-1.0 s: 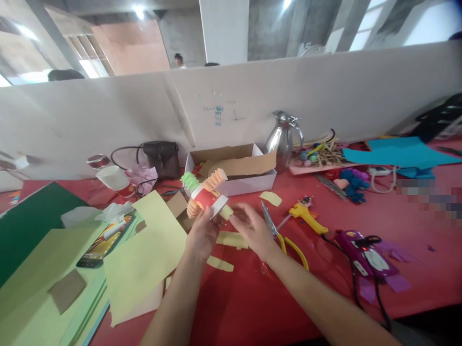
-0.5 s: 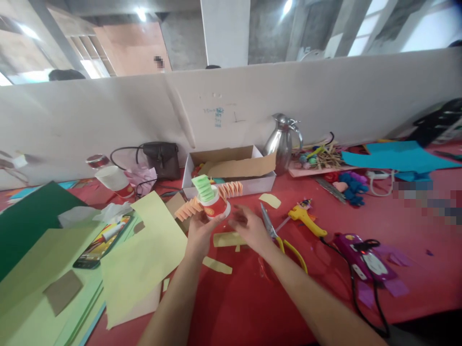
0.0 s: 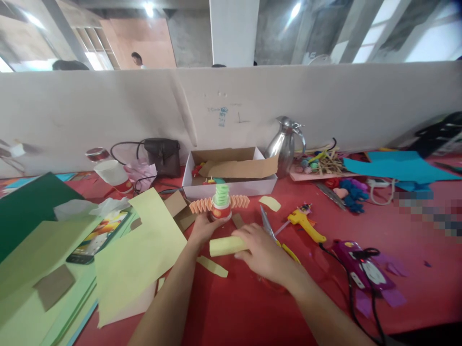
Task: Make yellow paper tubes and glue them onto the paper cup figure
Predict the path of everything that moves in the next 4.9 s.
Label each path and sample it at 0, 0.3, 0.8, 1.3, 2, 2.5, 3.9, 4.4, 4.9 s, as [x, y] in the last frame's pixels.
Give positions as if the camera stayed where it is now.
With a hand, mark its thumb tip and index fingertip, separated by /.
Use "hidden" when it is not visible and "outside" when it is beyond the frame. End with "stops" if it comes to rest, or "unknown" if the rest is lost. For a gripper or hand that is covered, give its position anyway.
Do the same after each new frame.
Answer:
yellow paper tube: [228, 246] [236, 170] [219, 192] [223, 187] [222, 188] [219, 183] [218, 188] [213, 213] [223, 251]
left hand: [228, 219]/[223, 212] [228, 218]/[222, 209] [229, 216]/[222, 207] [225, 226]/[216, 216] [212, 194]/[213, 183] [207, 190]/[208, 179] [208, 194]/[210, 186] [203, 224]/[202, 209] [217, 225]/[205, 213]
right hand: [239, 251]/[231, 238] [239, 182]/[236, 164] [226, 200]/[215, 187] [232, 193]/[218, 180] [233, 199]/[238, 171] [222, 203]/[230, 176] [226, 204]/[242, 175] [234, 203]/[241, 179] [237, 203]/[235, 185]

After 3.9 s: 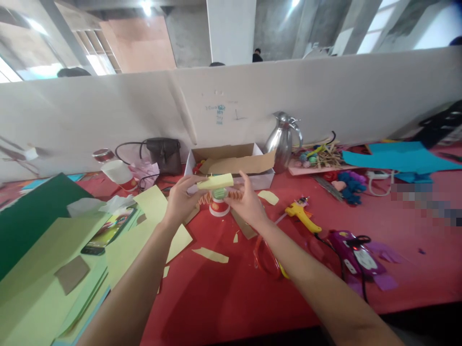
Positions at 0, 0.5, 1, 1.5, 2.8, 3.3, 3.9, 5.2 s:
yellow paper tube: [215, 183] [210, 205] [223, 241] stops
left hand: [207, 189]/[208, 181] [202, 216]/[201, 203] [216, 218]/[206, 207] [228, 211]/[219, 205] [233, 216]/[233, 208] [223, 215]/[225, 211] [207, 208]/[218, 217] [221, 192]/[220, 178]
right hand: [224, 198]/[239, 170] [231, 196]/[238, 174] [234, 196]/[232, 179] [221, 196]/[211, 175] [236, 213]/[227, 213] [229, 225]/[220, 215] [236, 221]/[232, 232] [301, 222]/[301, 212]

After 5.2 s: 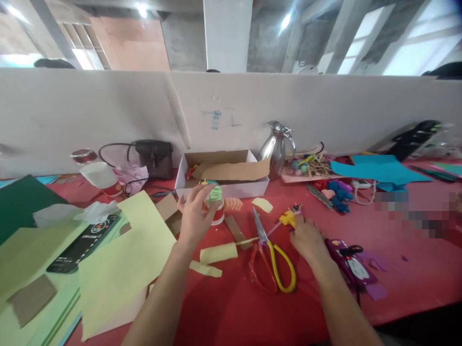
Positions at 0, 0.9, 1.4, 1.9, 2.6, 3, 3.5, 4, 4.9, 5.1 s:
yellow paper tube: [219, 254] [219, 254] [214, 241] [214, 238] [211, 238] [210, 236] [203, 233] [212, 239] stops
yellow hot glue gun: [292, 218] [307, 216] [305, 200] [324, 204] [289, 247] [286, 247] [288, 248] stops
left hand: [216, 199]/[216, 185] [211, 239]/[211, 221] [209, 250]/[210, 238] [206, 245]/[208, 236] [202, 249]/[197, 232] [200, 245]/[198, 233] [187, 234]/[198, 240] [205, 249]/[199, 239] [208, 253]/[209, 248] [208, 252]/[207, 243]
right hand: [295, 230]/[295, 220] [310, 226]/[313, 213] [315, 213]/[312, 195] [308, 221]/[309, 211] [277, 263]/[264, 260] [276, 266]/[267, 271] [278, 268]/[268, 272] [282, 263]/[271, 260] [282, 266]/[271, 264] [281, 265]/[270, 265]

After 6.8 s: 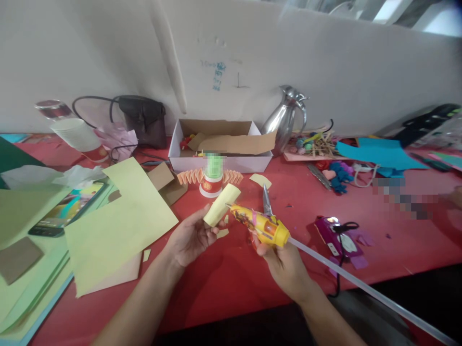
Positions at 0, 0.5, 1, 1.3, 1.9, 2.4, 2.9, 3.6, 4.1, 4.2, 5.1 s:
yellow paper tube: [222, 206] [222, 205] [222, 205] [223, 205] [223, 206] [223, 205] [209, 196] [219, 139] [230, 137] [229, 137] [208, 157]
yellow hot glue gun: [263, 226] [260, 229] [264, 224] [263, 222] [265, 224] [267, 224] [293, 183] stops
left hand: [211, 207]/[221, 212] [212, 207]/[219, 209] [214, 208]/[220, 208] [214, 209]/[220, 209] [213, 208]/[220, 208] [212, 208]/[220, 210] [201, 206]/[199, 202] [212, 150]/[207, 135] [207, 167]/[210, 152] [208, 173]/[215, 161] [191, 180]/[207, 174]
right hand: [256, 244]/[252, 248] [254, 244]/[251, 246] [258, 241]/[256, 241] [257, 241]/[255, 242] [258, 240]/[257, 243] [258, 242]/[256, 245] [287, 179]/[286, 184] [234, 141]/[221, 119] [240, 132]/[234, 138] [239, 134]/[234, 139] [218, 157]/[207, 150]

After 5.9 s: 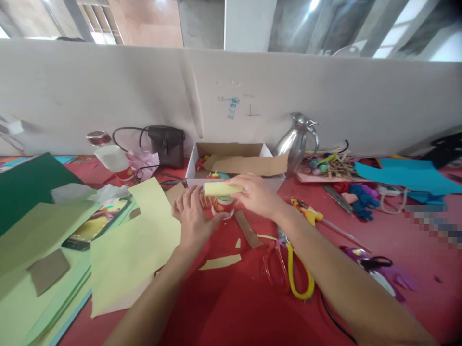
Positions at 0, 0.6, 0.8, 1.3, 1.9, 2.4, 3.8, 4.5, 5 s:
yellow paper tube: [223, 189] [224, 188] [224, 183] [223, 179] [218, 183] [224, 177] [226, 190] [221, 183] [213, 183]
left hand: [221, 208]/[203, 190] [221, 209]/[196, 183] [221, 209]/[197, 183] [221, 211]/[202, 184] [220, 210]/[206, 199] [216, 207]/[204, 197] [220, 202]/[218, 186] [213, 192]/[216, 180] [207, 193]/[208, 177]
right hand: [231, 193]/[223, 186] [233, 193]/[224, 187] [236, 191]/[225, 179] [239, 180]/[227, 168] [231, 170]/[226, 178] [235, 183]/[230, 169] [236, 195]/[226, 187] [225, 206]/[236, 169] [242, 199]/[253, 173]

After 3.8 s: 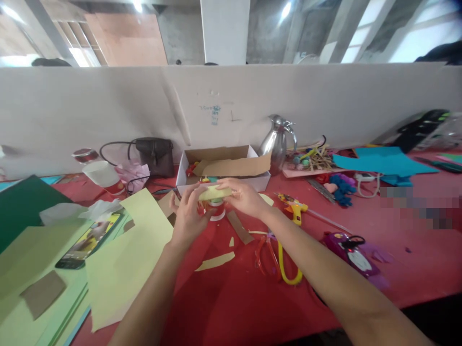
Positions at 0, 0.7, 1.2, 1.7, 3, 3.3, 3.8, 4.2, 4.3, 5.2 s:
yellow paper tube: [215, 193] [210, 188] [202, 188] [205, 185] [206, 183] [207, 185] stops
yellow hot glue gun: [295, 207] [295, 207] [295, 207] hidden [244, 199] [240, 199] [239, 200] [275, 192] [296, 193] [300, 212]
left hand: [211, 206]/[207, 191] [203, 196]/[205, 185] [196, 198]/[197, 183] [199, 194]/[199, 179] [199, 193]/[198, 180] [199, 195]/[199, 183] [200, 194]/[201, 182] [199, 194]/[200, 183] [199, 194]/[199, 183] [197, 197]/[205, 189]
right hand: [225, 197]/[214, 191] [216, 208]/[223, 173] [230, 200]/[239, 175] unknown

